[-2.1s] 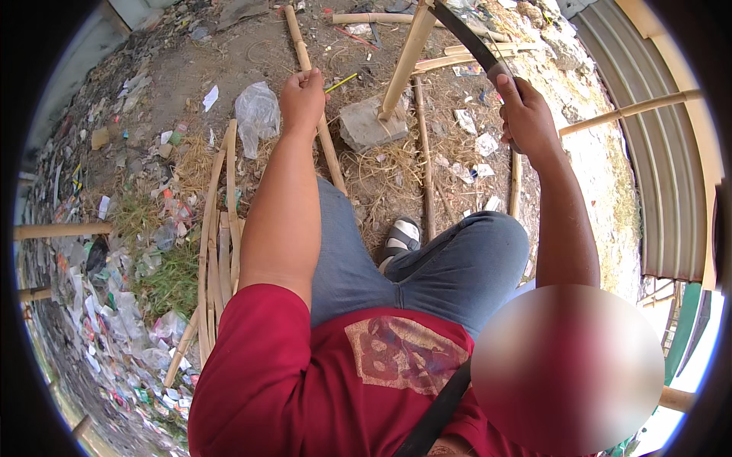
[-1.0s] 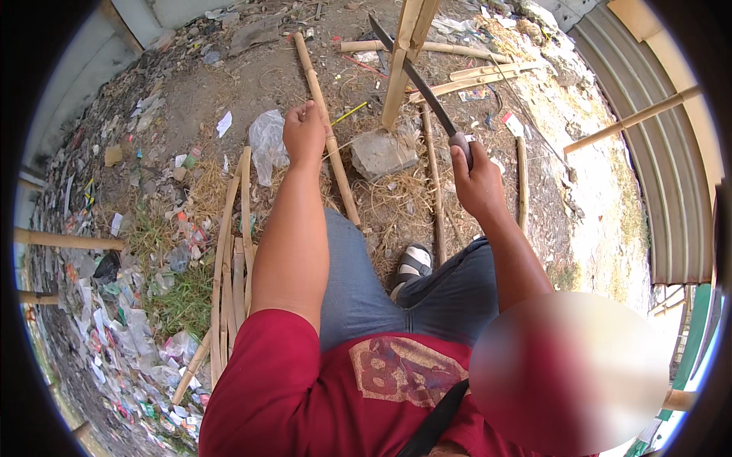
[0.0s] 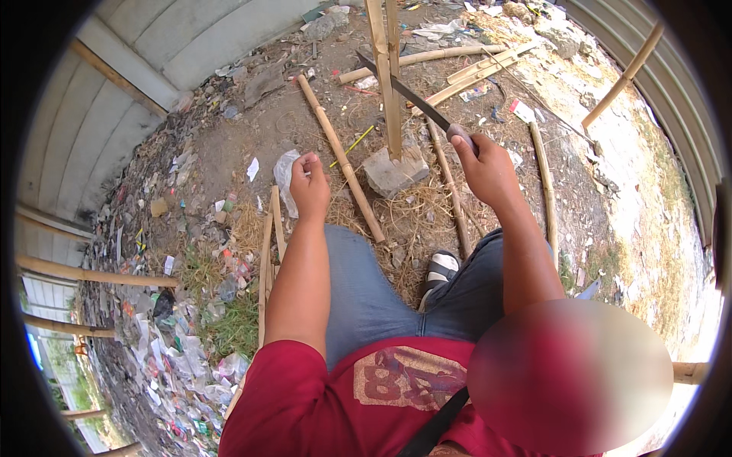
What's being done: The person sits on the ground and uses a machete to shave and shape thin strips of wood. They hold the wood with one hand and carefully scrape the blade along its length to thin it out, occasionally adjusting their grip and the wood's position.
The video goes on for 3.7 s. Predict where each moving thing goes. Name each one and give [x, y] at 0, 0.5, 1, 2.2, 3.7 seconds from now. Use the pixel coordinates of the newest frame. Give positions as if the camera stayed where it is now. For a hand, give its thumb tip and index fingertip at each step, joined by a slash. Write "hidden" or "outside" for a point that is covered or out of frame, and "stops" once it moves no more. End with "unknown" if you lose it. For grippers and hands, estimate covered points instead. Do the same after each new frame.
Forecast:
machete: [423, 106] [424, 121] [423, 134] [421, 135] [412, 152]
wide split bamboo strip: [381, 57] [400, 57] [395, 65] [387, 89] [351, 76]
thin split bamboo strip: [393, 50] [414, 51] [409, 65] [398, 88] [364, 73]
left hand: [314, 155]/[314, 156] [313, 137]/[311, 135] [265, 121]/[269, 119] [307, 151]/[314, 156] [304, 153]/[312, 157]
right hand: [457, 139]/[470, 151] [453, 153]/[463, 166] [448, 156]/[458, 162] [445, 160]/[457, 168] [431, 169]/[443, 176]

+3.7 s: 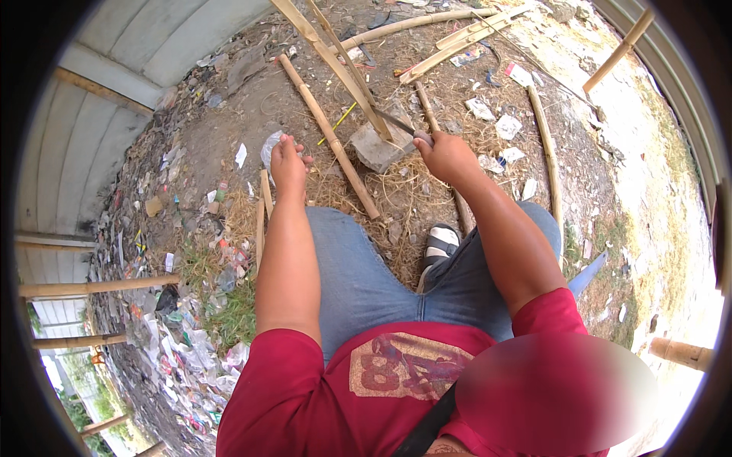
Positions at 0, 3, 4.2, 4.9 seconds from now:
wide split bamboo strip: [324, 50] [310, 24] [340, 14] [327, 31]
thin split bamboo strip: [337, 45] [328, 15] [362, 10] [345, 27]

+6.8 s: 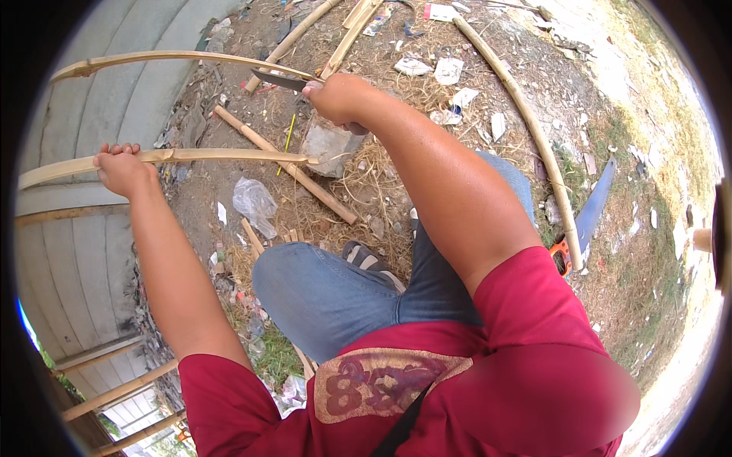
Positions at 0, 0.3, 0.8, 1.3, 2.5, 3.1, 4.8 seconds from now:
machete: [295, 85] [348, 8] [378, 4] [303, 107] [215, 147] [234, 130] [252, 134]
wide split bamboo strip: [162, 155] [136, 186] [153, 146] [158, 184] [116, 229] [161, 184] [180, 157]
thin split bamboo strip: [172, 54] [371, 13] [460, 69] stops
left hand: [99, 159]/[110, 144] [70, 202]/[76, 190] [84, 166]/[94, 151] [89, 203]/[100, 181] [98, 233]/[114, 210] outside unknown
right hand: [307, 88]/[334, 119] [368, 16]/[373, 47] [399, 21]/[406, 47] [338, 119]/[365, 123] [290, 181]/[291, 162] [307, 161]/[309, 139] [320, 160]/[324, 141]

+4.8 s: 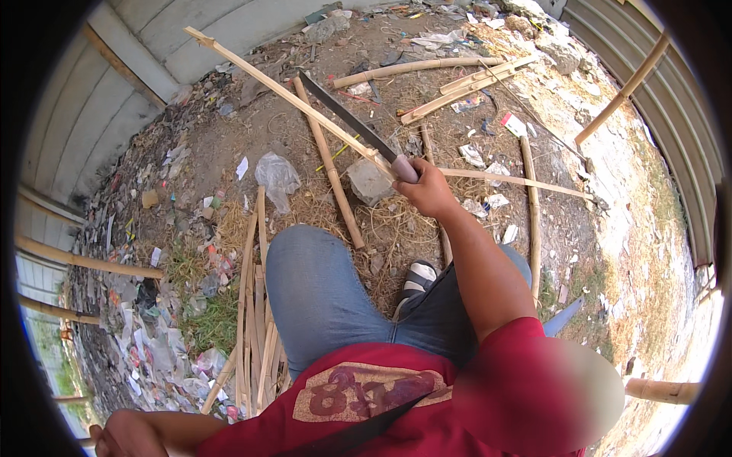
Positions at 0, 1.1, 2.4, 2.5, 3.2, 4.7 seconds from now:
machete: [360, 129] [384, 140] [386, 181] [386, 182] [386, 188] [394, 171]
wide split bamboo strip: [292, 98] [253, 146] [254, 103] [255, 103] [256, 116] [272, 107]
right hand: [397, 185]/[406, 173] [409, 184]/[424, 175] [392, 222]/[400, 220] [391, 222]/[399, 220] [394, 227]/[404, 226] [396, 202]/[403, 213]

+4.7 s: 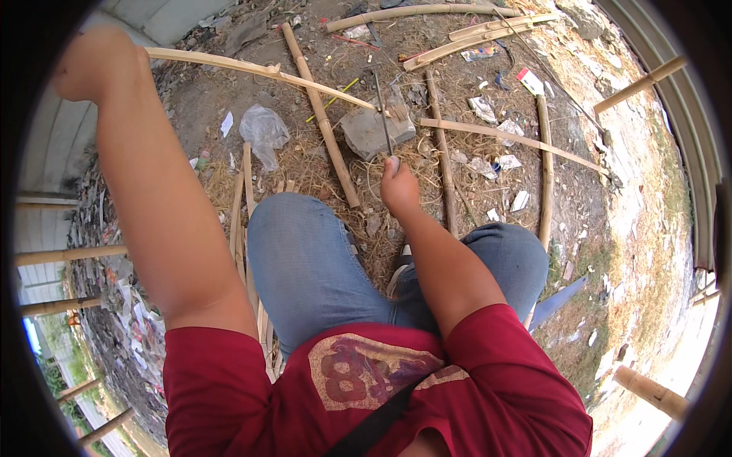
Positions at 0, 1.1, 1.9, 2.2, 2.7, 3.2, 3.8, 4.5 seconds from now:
machete: [384, 123] [391, 137] [327, 91] [337, 100] [355, 112] [376, 121] [382, 125] [354, 123]
wide split bamboo strip: [226, 63] [222, 72] [216, 71] [226, 73] [224, 71] [225, 79] [220, 85] [216, 94]
right hand: [387, 160]/[395, 171] [386, 173]/[397, 181] [348, 149]/[361, 155] [360, 146]/[371, 155] [362, 155]/[377, 161] [368, 157]/[380, 162] [379, 165]/[391, 173] [360, 170]/[375, 173]

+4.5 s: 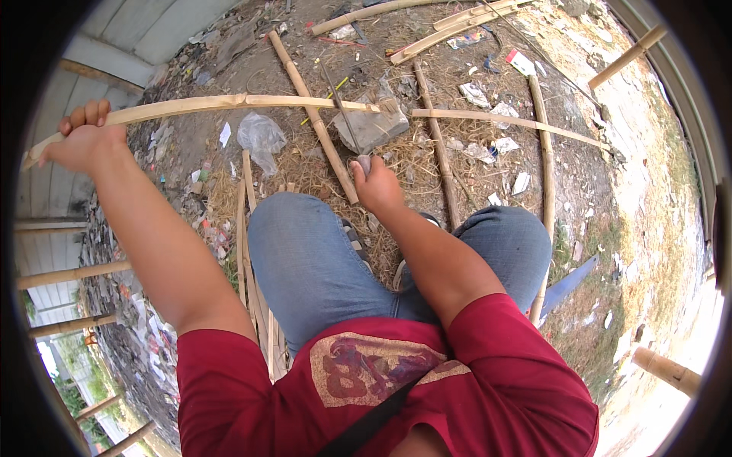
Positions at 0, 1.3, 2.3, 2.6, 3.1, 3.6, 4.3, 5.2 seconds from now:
machete: [345, 119] [375, 138] [356, 136] [282, 129] [291, 130] [314, 120] [253, 127] [281, 122]
wide split bamboo strip: [206, 103] [211, 99] [202, 117] [205, 124] [203, 127] [205, 127] [208, 127] [210, 124]
right hand: [355, 164]/[371, 166] [375, 169]/[387, 178] [364, 172]/[375, 179] [326, 174]/[343, 174] [325, 180]/[343, 178] [333, 172]/[351, 171] [319, 185]/[327, 173] [324, 184]/[332, 173]

